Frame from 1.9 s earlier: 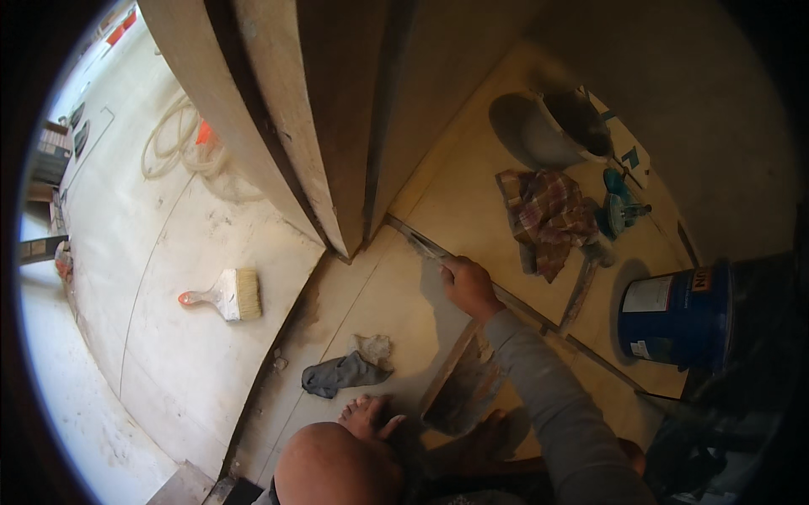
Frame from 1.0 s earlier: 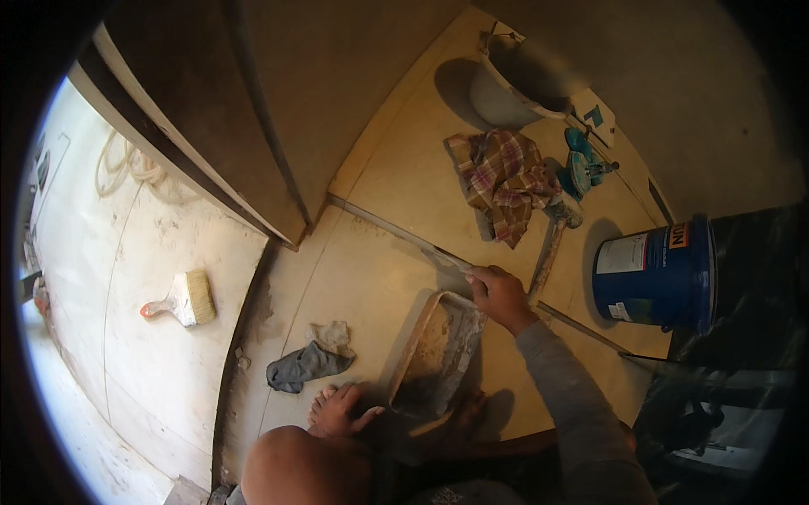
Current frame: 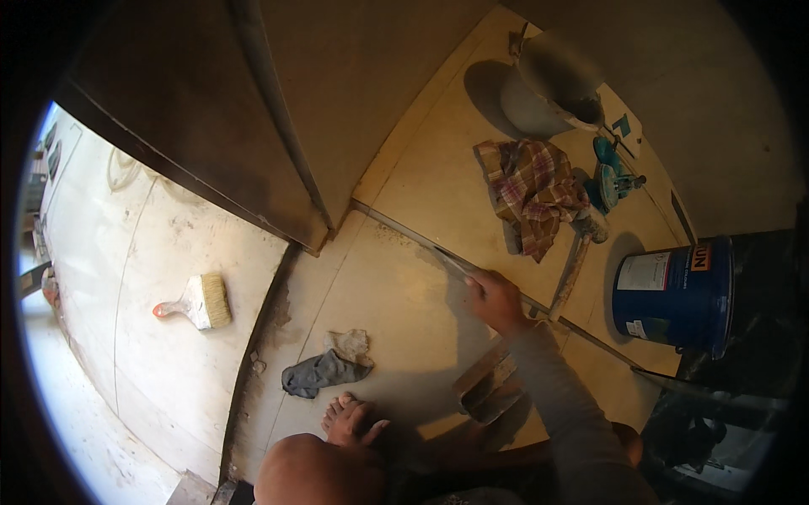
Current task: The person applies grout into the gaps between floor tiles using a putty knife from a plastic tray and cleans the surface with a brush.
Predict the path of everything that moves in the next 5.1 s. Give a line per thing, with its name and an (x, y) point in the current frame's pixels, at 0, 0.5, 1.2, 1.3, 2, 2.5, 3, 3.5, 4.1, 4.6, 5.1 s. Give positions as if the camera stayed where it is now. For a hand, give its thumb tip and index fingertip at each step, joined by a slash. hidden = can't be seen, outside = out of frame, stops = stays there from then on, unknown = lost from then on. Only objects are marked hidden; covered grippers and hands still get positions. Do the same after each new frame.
metal putty knife: (460, 269) (468, 273) (417, 248) (401, 238) (395, 233) (384, 232) (391, 237) (372, 233) (381, 234) (372, 251) (344, 251)
right hand: (470, 282)/(471, 275) (479, 287)/(481, 281) (431, 260)/(432, 259) (416, 253)/(416, 250) (408, 247)/(410, 246) (395, 245)/(397, 241) (403, 254)/(403, 249) (381, 249)/(382, 244) (391, 247)/(391, 244) (374, 271)/(375, 260) (344, 264)/(336, 269)

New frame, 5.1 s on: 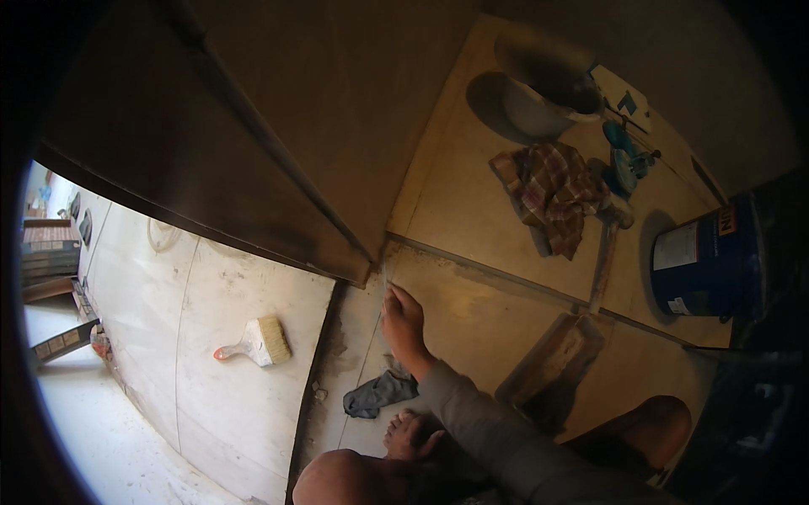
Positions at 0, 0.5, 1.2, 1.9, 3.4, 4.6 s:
metal putty knife: (387, 280) (395, 273) (398, 274) (393, 284) (392, 274) (399, 266)
right hand: (389, 292)/(383, 297) (397, 283)/(391, 295) (401, 290)/(393, 297) (394, 299)/(386, 295) (395, 289)/(386, 286) (402, 281)/(395, 281)

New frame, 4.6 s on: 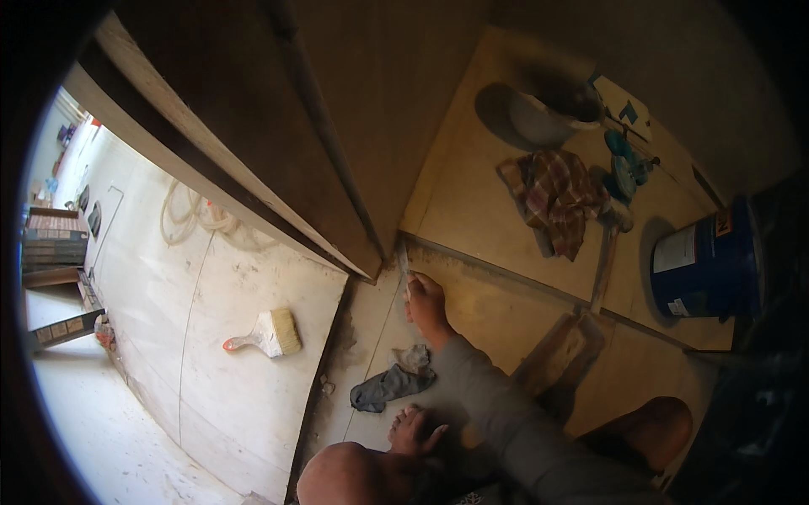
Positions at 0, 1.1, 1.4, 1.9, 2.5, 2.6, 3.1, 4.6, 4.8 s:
metal putty knife: (406, 266) (409, 271) (412, 264) (397, 282) (540, 236) (578, 222) (640, 256) (625, 257) (632, 261)
wide paintbrush with orange-tipped handle: (267, 333) (267, 333) (267, 333) (267, 333) (267, 333) (266, 335) (343, 347) (399, 272) (404, 279)
left hand: (444, 428)/(430, 415) (444, 428)/(432, 414) (446, 429)/(433, 415) (442, 429)/(429, 414) (272, 361)/(263, 332) (250, 353)/(244, 322) (311, 368)/(301, 347) (380, 299)/(371, 300) (382, 301)/(371, 304)
right hand: (409, 280)/(402, 281) (424, 278)/(420, 281) (418, 272)/(409, 273) (401, 288)/(392, 286) (550, 247)/(543, 242) (595, 243)/(586, 235) (653, 282)/(644, 272) (646, 284)/(631, 274) (651, 288)/(637, 278)

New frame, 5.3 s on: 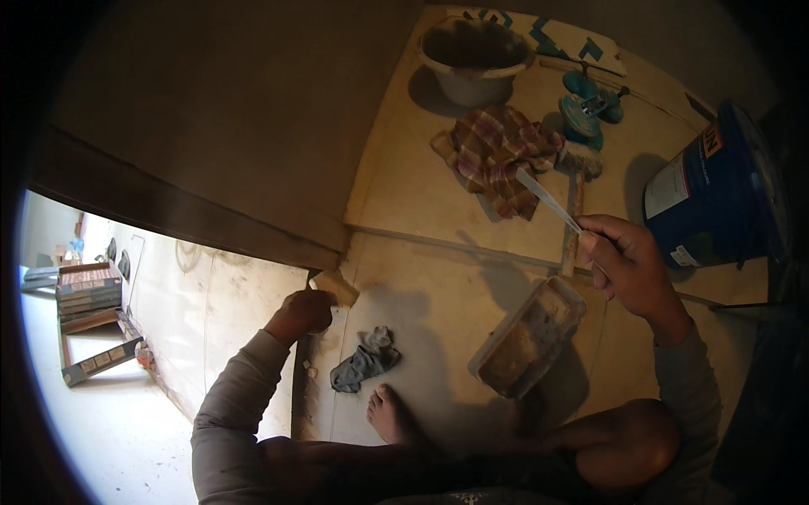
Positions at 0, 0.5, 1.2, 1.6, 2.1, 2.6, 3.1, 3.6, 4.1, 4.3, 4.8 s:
metal putty knife: (555, 206) (554, 209) (527, 219) (528, 222) (532, 232) (460, 248) (440, 246) (455, 251) (448, 248) (425, 239) (456, 250)
wide paintbrush with orange-tipped handle: (326, 292) (310, 321) (349, 264) (356, 284) (331, 274) (251, 328) (236, 342) stops
left hand: (325, 309)/(327, 307) (308, 330)/(309, 328) (344, 287)/(344, 284) (346, 299)/(350, 293) (333, 297)/(334, 299) (270, 358)/(270, 354) (265, 362)/(271, 359) stops
right hand: (587, 240)/(575, 229) (582, 237)/(567, 228) (559, 251)/(550, 236) (559, 253)/(552, 239) (561, 269)/(556, 252) (471, 269)/(471, 258) (450, 256)/(451, 247) (463, 259)/(463, 251) (455, 256)/(455, 247) (441, 250)/(442, 241) (470, 258)/(470, 249)

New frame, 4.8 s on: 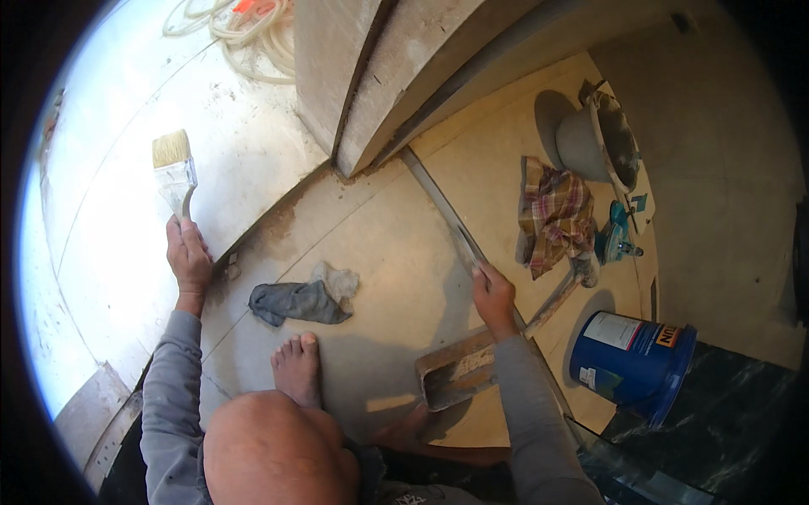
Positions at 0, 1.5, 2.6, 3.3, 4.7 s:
metal putty knife: (468, 254) (446, 223) (415, 207) (386, 216) (345, 256)
right hand: (477, 271)/(478, 262) (452, 237)/(452, 229) (421, 219)/(415, 217) (385, 230)/(377, 231) (345, 273)/(336, 279)

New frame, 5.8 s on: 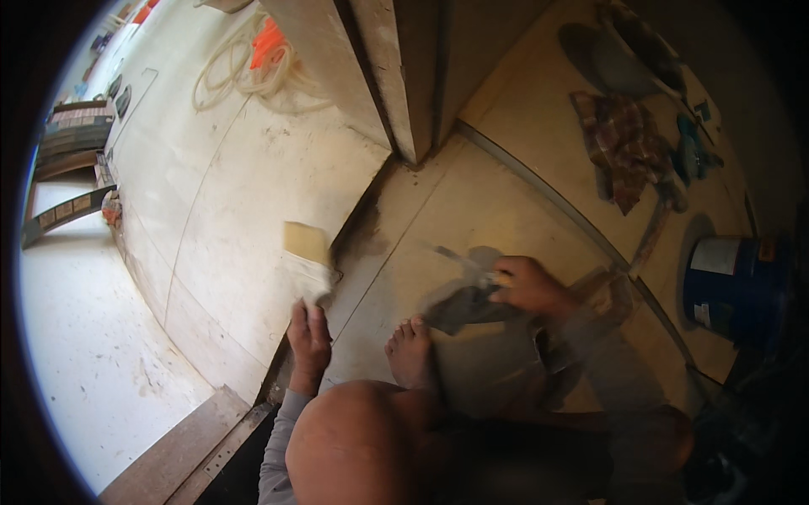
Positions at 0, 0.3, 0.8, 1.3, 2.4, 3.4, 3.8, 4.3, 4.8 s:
metal putty knife: (470, 265) (518, 257) (626, 254) (698, 280) (708, 272) (707, 262) (706, 261) (685, 261) (556, 225)
wide paintbrush with orange-tipped handle: (307, 266) (369, 290) (495, 241) (458, 180) (452, 180) (458, 169) (417, 197) (421, 207) (274, 196)
crumpled gray rag: (464, 304) (512, 299) stops
left hand: (318, 307)/(320, 313) (361, 319)/(348, 322) (468, 278)/(459, 268) (467, 218)/(454, 209) (454, 209)/(461, 219) (449, 186)/(455, 190) (410, 222)/(417, 222) (415, 239)/(424, 239) (306, 234)/(313, 241)
right hand: (493, 299)/(492, 277) (539, 292)/(541, 270) (635, 290)/(641, 276) (691, 316)/(694, 313) (700, 308)/(704, 306) (701, 302)/(704, 301) (700, 299)/(704, 298) (686, 300)/(689, 295) (581, 241)/(573, 229)

